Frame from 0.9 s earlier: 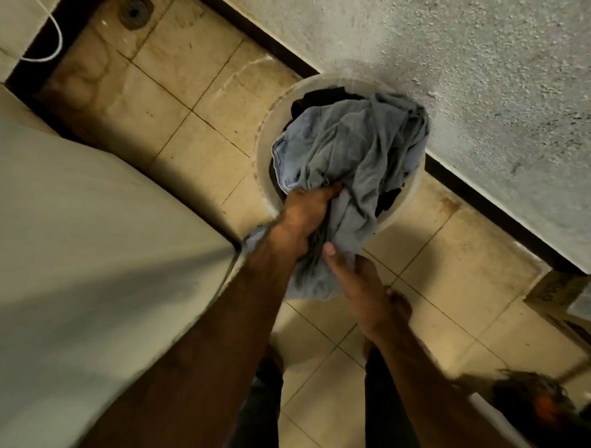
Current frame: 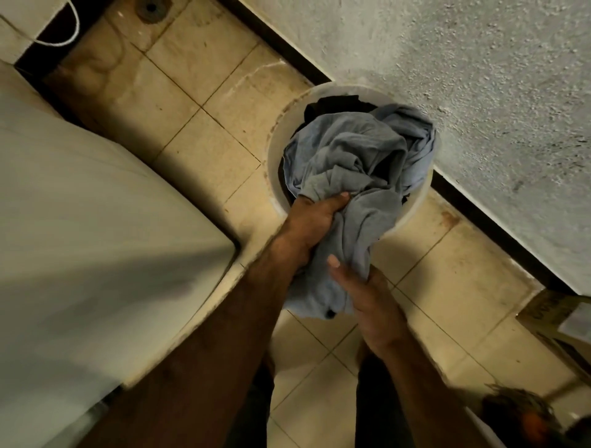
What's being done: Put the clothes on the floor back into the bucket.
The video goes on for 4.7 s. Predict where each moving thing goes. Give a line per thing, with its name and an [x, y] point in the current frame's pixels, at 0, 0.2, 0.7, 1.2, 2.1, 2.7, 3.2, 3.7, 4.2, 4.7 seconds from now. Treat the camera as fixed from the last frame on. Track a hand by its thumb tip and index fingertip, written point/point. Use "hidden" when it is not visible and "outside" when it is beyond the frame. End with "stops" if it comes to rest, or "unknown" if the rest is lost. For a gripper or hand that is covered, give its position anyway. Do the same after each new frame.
grey-blue cloth: [351, 194] [352, 200] [351, 192] [352, 192] [350, 197] [345, 176] [335, 161] [322, 146] [336, 158] [332, 151]
left hand: [352, 188]/[344, 184] [321, 188]/[340, 197] [350, 189]/[344, 182] [338, 208]/[349, 227] [326, 215]/[346, 226] [351, 195]/[356, 197] [325, 222]/[311, 236] [329, 166]/[301, 144] [345, 178]/[326, 163] [296, 152]/[283, 148]
right hand: [329, 256]/[331, 235] [341, 225]/[347, 206] [352, 221]/[341, 220] [346, 188]/[365, 174] [351, 201]/[350, 210] [357, 215]/[338, 223] [433, 167]/[445, 158] [345, 186]/[375, 151] [348, 168]/[371, 140] [346, 155]/[364, 160]

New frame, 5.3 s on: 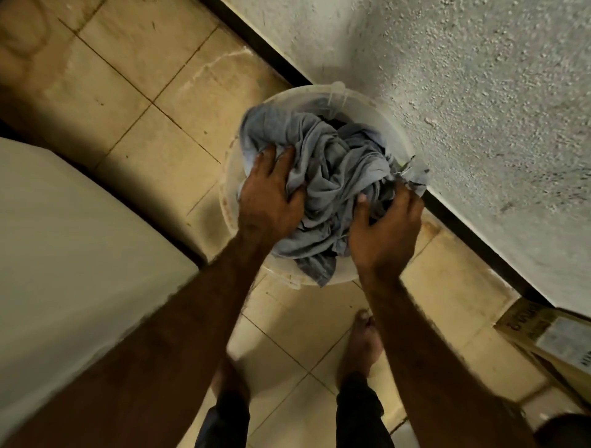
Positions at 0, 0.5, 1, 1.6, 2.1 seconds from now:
grey-blue cloth: [323, 180] [314, 180] [311, 185] stops
left hand: [303, 182]/[287, 149] [316, 205]/[289, 154] [312, 211]/[286, 165] [308, 232]/[284, 185] [304, 261]/[294, 231]
right hand: [361, 191]/[396, 178] [306, 190]/[353, 161] [305, 201]/[346, 170] [290, 238]/[319, 192] [300, 250]/[311, 222]

